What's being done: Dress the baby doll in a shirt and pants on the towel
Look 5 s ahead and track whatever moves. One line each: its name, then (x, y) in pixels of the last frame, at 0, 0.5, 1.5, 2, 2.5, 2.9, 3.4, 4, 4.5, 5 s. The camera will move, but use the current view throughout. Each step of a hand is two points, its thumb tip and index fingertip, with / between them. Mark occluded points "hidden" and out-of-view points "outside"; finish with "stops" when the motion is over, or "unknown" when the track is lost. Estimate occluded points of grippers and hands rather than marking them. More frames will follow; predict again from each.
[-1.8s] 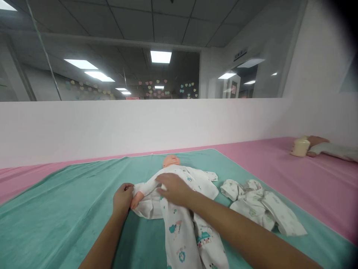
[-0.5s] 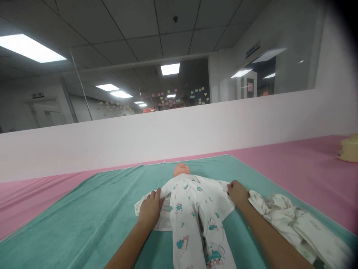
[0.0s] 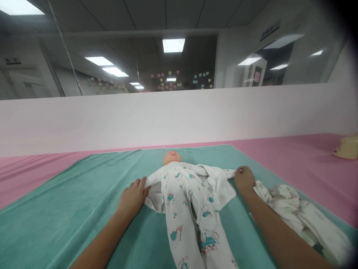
white baby shirt: (211, 185) (200, 186) stops
left hand: (148, 187)/(147, 180) (154, 186)/(150, 180) (150, 185)/(146, 181) (145, 185)/(140, 182) (144, 185)/(141, 185) stops
right hand: (240, 170)/(238, 168) (198, 189)/(192, 171) (206, 175)/(204, 171) (207, 175)/(207, 174) (202, 173)/(205, 175) (202, 173)/(205, 175) (201, 174)/(205, 174) (209, 176)/(204, 172) (203, 174)/(206, 174) (213, 176)/(207, 172)

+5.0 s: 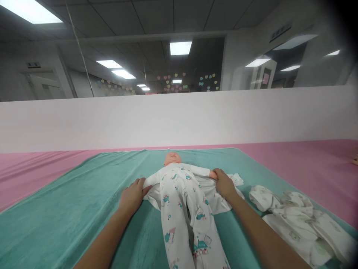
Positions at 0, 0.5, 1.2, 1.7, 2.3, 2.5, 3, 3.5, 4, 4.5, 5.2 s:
white baby pants with teal print: (185, 212) (185, 212) (185, 212) (185, 212) (187, 214) (187, 214) (187, 215) (187, 216) (188, 218) (190, 221) (196, 246)
left hand: (150, 185)/(146, 185) (150, 185)/(146, 185) (151, 186)/(149, 179) (159, 191)/(165, 177) (164, 196)/(164, 179) (164, 197)/(165, 182) (165, 196)/(166, 192) (167, 202)/(168, 195) (169, 201)/(165, 206) (169, 201)/(163, 207) (175, 210)/(171, 208)
right hand: (219, 179)/(213, 175) (218, 176)/(214, 172) (223, 176)/(221, 170) (194, 174)/(192, 172) (193, 176)/(194, 179) (193, 177)/(197, 181) (193, 176)/(199, 183) (193, 177)/(200, 183) (195, 178)/(198, 183) (200, 195)/(197, 188) (199, 182)/(197, 186)

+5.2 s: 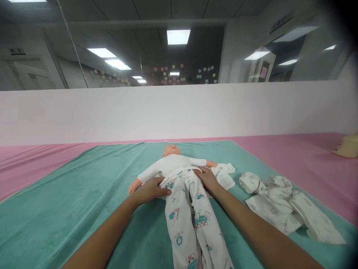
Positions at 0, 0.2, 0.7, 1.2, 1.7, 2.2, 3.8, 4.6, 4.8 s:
white baby pants with teal print: (189, 210) (193, 210) (193, 210) (193, 215) (195, 224) (198, 225) (192, 215) (193, 219) (193, 220)
left hand: (172, 192)/(169, 192) (175, 192)/(166, 193) (177, 190)/(164, 192) (179, 192)/(161, 191) (178, 216)/(161, 207) (183, 215)/(165, 209) unknown
right hand: (195, 169)/(193, 173) (195, 167)/(193, 170) (195, 167)/(196, 174) (195, 171)/(197, 181) (198, 187)/(213, 188) (205, 198)/(203, 198) (203, 179)/(204, 179) (201, 185)/(197, 184) (201, 187)/(195, 184)

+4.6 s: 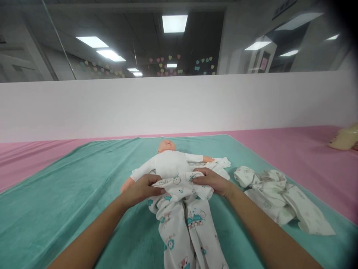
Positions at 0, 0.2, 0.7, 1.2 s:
white baby pants with teal print: (185, 215) (184, 215) (189, 237) (194, 258)
left hand: (166, 191)/(160, 193) (165, 191)/(163, 194) (163, 239)/(163, 229) outside/(173, 249)
right hand: (193, 181)/(190, 180) (193, 183)/(187, 180) (200, 203)/(199, 201) (218, 258)/(211, 225)

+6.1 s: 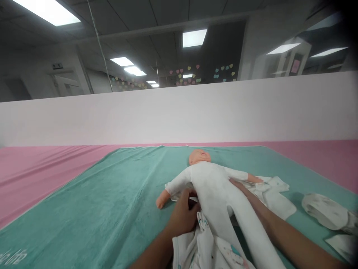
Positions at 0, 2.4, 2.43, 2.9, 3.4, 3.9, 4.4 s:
baby doll: (214, 191) (151, 166) (152, 166) stops
left hand: (198, 206)/(200, 196) (138, 181)/(136, 171) (139, 183)/(137, 171) (141, 186)/(138, 175) (173, 183)/(173, 174) (269, 232)/(273, 221) (269, 245)/(276, 245)
right hand: (231, 180)/(217, 189) (158, 161)/(155, 161) (158, 161)/(156, 161) (239, 198)/(233, 183) (279, 185)/(274, 175) (274, 209)/(261, 202) (279, 217)/(263, 207)

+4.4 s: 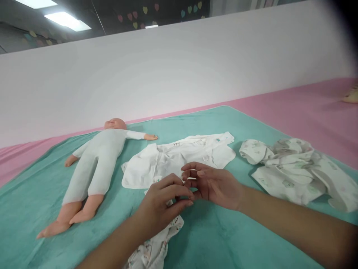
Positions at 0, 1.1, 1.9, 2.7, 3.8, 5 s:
left hand: (188, 200)/(194, 198) (181, 191)/(187, 191) (178, 192)/(188, 190) (175, 195)/(190, 193) (175, 197)/(191, 193) (145, 165)/(138, 157)
right hand: (198, 173)/(187, 168) (202, 171)/(193, 164) (201, 171)/(192, 166) (199, 175)/(191, 170) (199, 175)/(190, 170) (204, 188)/(194, 165)

